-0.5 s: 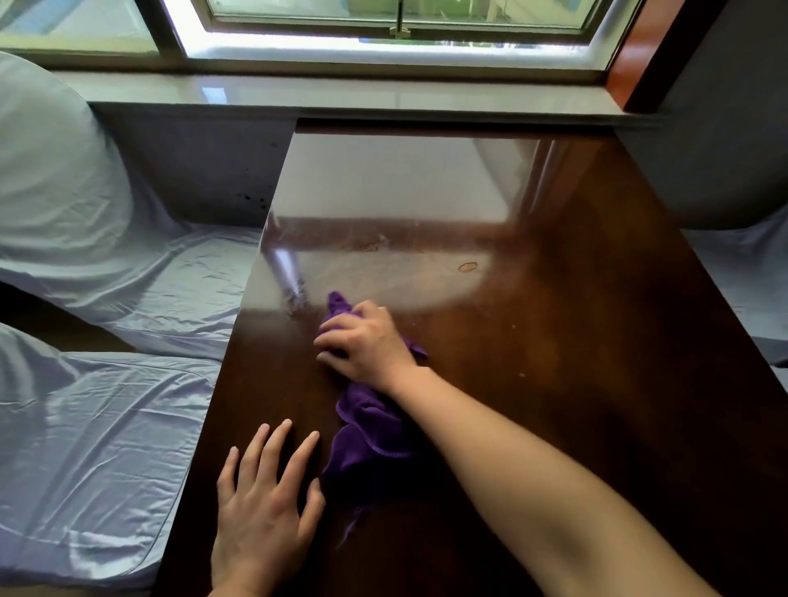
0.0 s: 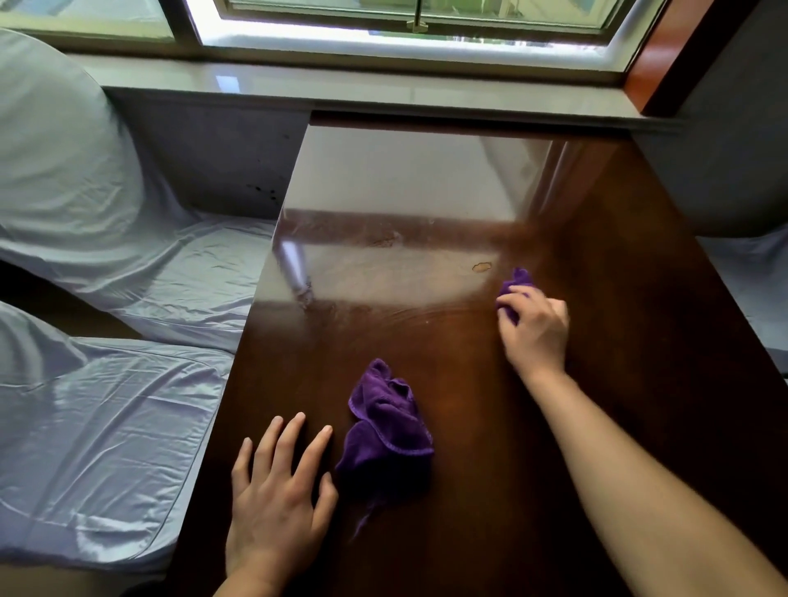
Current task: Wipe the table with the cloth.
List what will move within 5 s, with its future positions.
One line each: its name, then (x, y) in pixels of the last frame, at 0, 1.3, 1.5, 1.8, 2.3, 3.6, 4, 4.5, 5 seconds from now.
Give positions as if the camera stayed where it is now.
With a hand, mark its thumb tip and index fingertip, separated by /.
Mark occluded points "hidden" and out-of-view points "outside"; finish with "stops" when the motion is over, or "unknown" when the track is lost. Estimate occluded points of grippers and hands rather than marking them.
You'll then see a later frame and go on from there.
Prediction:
purple cloth: (518, 298) (471, 278) (537, 299) (457, 326) (483, 274) (518, 347) (353, 319) (536, 365) (618, 537)
left hand: (326, 482)/(324, 437) (323, 483)/(325, 433) (324, 483)/(325, 437) (322, 483)/(324, 436) (323, 484)/(325, 434) (324, 484)/(324, 438) (322, 483)/(325, 434) (321, 486)/(327, 436) (330, 528)/(321, 477)
right hand: (498, 316)/(494, 309) (467, 299)/(466, 290) (528, 301)/(527, 295) (478, 283)/(480, 275) (461, 282)/(468, 273) (500, 352)/(506, 337) (346, 345)/(346, 333) (511, 376)/(512, 361) (585, 568)/(590, 538)

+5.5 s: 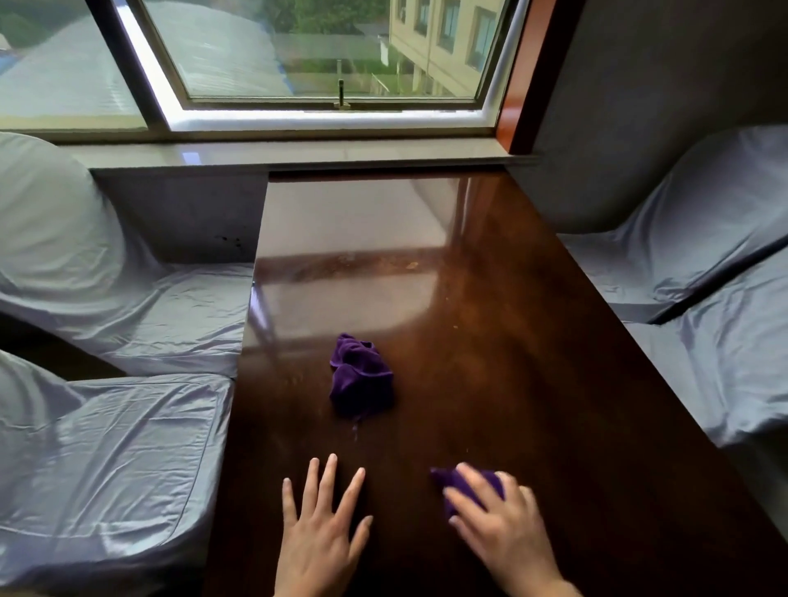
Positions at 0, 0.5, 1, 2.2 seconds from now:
purple cloth: (468, 490) (533, 481) (453, 519) (291, 370)
left hand: (366, 529)/(356, 483) (376, 515)/(356, 476) (332, 519)/(320, 490) (278, 506)/(277, 472)
right hand: (458, 524)/(455, 494) (531, 497)/(533, 474) (432, 558)/(430, 525) (277, 391)/(282, 371)

